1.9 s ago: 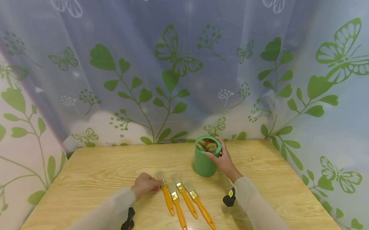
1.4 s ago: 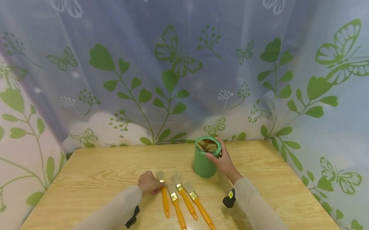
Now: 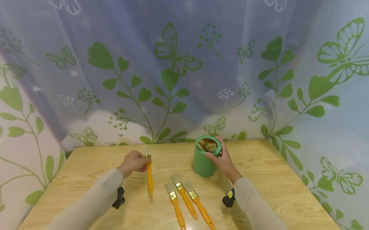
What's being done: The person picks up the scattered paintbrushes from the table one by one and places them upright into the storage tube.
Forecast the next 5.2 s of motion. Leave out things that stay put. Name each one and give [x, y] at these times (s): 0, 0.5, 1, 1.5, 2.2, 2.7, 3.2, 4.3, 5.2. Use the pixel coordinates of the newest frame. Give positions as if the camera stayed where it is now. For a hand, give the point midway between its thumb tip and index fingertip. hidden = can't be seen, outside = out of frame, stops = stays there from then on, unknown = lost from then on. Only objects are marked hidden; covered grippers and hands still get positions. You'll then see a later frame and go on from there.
orange-handled paintbrush: [149, 169] [165, 133] [186, 120] [201, 135] hidden hidden hidden hidden hidden
orange-handled paintbrush: [176, 205] [176, 205] [176, 205] [176, 205] [176, 205] [176, 205] [176, 205] [162, 202] [149, 178]
left hand: [151, 159] [165, 127] [184, 118] [199, 131] [187, 139] [172, 162] [169, 189] [166, 192] [154, 166]

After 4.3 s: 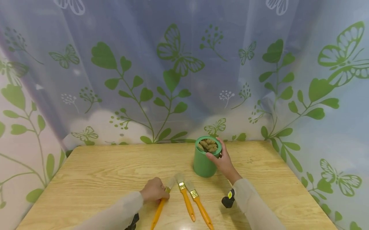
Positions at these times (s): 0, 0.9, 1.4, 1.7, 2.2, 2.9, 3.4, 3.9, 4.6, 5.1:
orange-handled paintbrush: [163, 202] [150, 178] [161, 148] [170, 129] [187, 125] [201, 140] hidden hidden hidden hidden
left hand: [166, 192] [155, 166] [161, 141] [168, 126] [183, 122] [197, 132] [186, 139] [179, 167] [182, 186] [180, 184]

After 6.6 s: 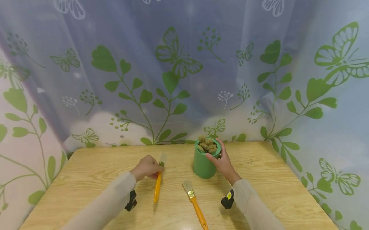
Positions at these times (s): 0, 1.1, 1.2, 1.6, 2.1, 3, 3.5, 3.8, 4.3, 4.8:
orange-handled paintbrush: [159, 177] [183, 122] [185, 119] [199, 120] [206, 130] hidden hidden hidden hidden hidden
orange-handled paintbrush: [195, 204] [195, 204] [195, 204] [195, 204] [195, 204] [195, 204] [195, 204] [195, 204] [195, 205] [179, 204]
left hand: [163, 169] [180, 118] [183, 116] [196, 119] [203, 127] [189, 138] [181, 162] [183, 183] [189, 187] [186, 187]

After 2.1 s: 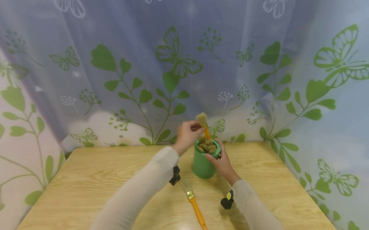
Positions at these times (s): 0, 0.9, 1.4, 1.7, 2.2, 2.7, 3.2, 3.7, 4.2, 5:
orange-handled paintbrush: [195, 205] [195, 205] [195, 205] [195, 205] [195, 205] [179, 205] [178, 205] [171, 203] [171, 196] [174, 162]
left hand: [203, 127] [189, 139] [181, 163] [182, 184] [188, 187] [185, 188] [183, 189] [176, 185] [175, 179] [175, 149]

